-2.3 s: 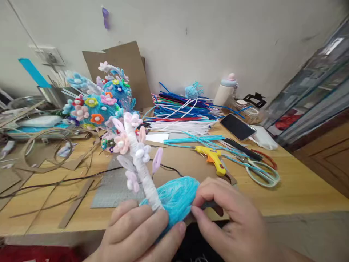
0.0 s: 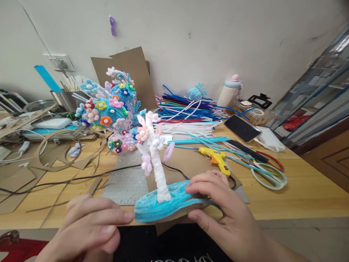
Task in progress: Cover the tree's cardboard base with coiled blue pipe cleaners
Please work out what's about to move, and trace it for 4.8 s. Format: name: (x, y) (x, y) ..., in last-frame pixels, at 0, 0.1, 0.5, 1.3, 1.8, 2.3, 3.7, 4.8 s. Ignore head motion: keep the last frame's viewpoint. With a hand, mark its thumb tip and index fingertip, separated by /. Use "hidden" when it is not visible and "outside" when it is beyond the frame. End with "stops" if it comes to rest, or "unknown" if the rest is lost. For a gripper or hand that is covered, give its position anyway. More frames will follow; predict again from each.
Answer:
pipe cleaner flower tree on blue-covered cardboard base: (165, 194) (167, 192) (169, 189) (170, 187) (173, 183) (171, 186) (164, 192) (159, 196)
light blue pipe cleaner: (185, 205) (186, 203) (185, 198) (185, 198) (186, 194) (185, 198) (182, 207) (182, 212)
right hand: (190, 208)/(188, 194) (190, 205)/(188, 192) (192, 200)/(189, 192) (194, 200)/(191, 190) (195, 197)/(192, 189) (193, 200)/(191, 191) (186, 211)/(184, 199) (180, 217)/(178, 204)

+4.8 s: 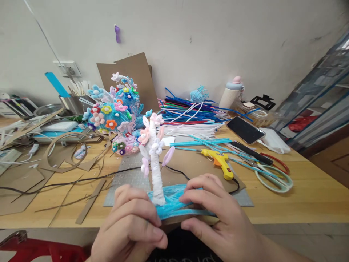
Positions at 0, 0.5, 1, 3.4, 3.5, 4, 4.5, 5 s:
pipe cleaner flower tree on blue-covered cardboard base: (162, 196) (163, 189) (163, 190) (161, 198) (160, 199) (159, 200) stops
light blue pipe cleaner: (184, 213) (184, 199) (183, 201) (182, 219) (182, 221) (181, 226) stops
left hand: (165, 230)/(158, 237) (171, 247)/(141, 253) (145, 236)/outside unknown
right hand: (183, 218)/(181, 205) (184, 205)/(183, 192) (184, 207)/(183, 195) (180, 223)/(181, 210) (179, 226)/(180, 212) (177, 232)/(179, 216) (175, 236)/(178, 218) (177, 235)/(180, 219)

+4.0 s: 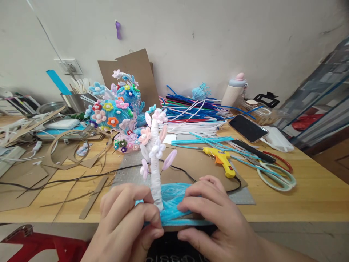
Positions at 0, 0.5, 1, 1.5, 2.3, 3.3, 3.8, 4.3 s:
light blue pipe cleaner: (183, 223) (184, 224) (182, 223) (183, 223) (189, 227) (190, 224) (191, 222) (190, 215)
left hand: (153, 218)/(154, 227) (159, 219)/(159, 227) (147, 226)/(136, 235) (155, 240)/(153, 222) (165, 232)/(175, 240) unknown
right hand: (179, 228)/(180, 213) (177, 233)/(180, 214) (178, 232)/(181, 215) (179, 229)/(180, 213) (201, 227)/(200, 227) (204, 215)/(200, 227) (206, 213)/(201, 227) (204, 208)/(198, 221)

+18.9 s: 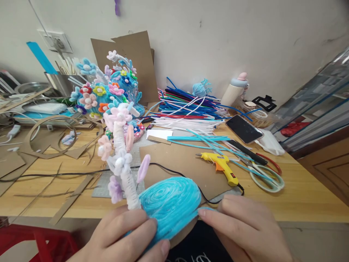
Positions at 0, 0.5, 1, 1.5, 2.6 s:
pipe cleaner flower tree on blue-covered cardboard base: (152, 204) (152, 203) (147, 200) (144, 197) (167, 198)
light blue pipe cleaner: (192, 215) (192, 213) (188, 208) (183, 203) (201, 222)
right hand: (219, 216)/(200, 214) (215, 210)/(197, 210) (213, 206)/(195, 208) (195, 196)/(185, 206) (233, 223)/(212, 228)

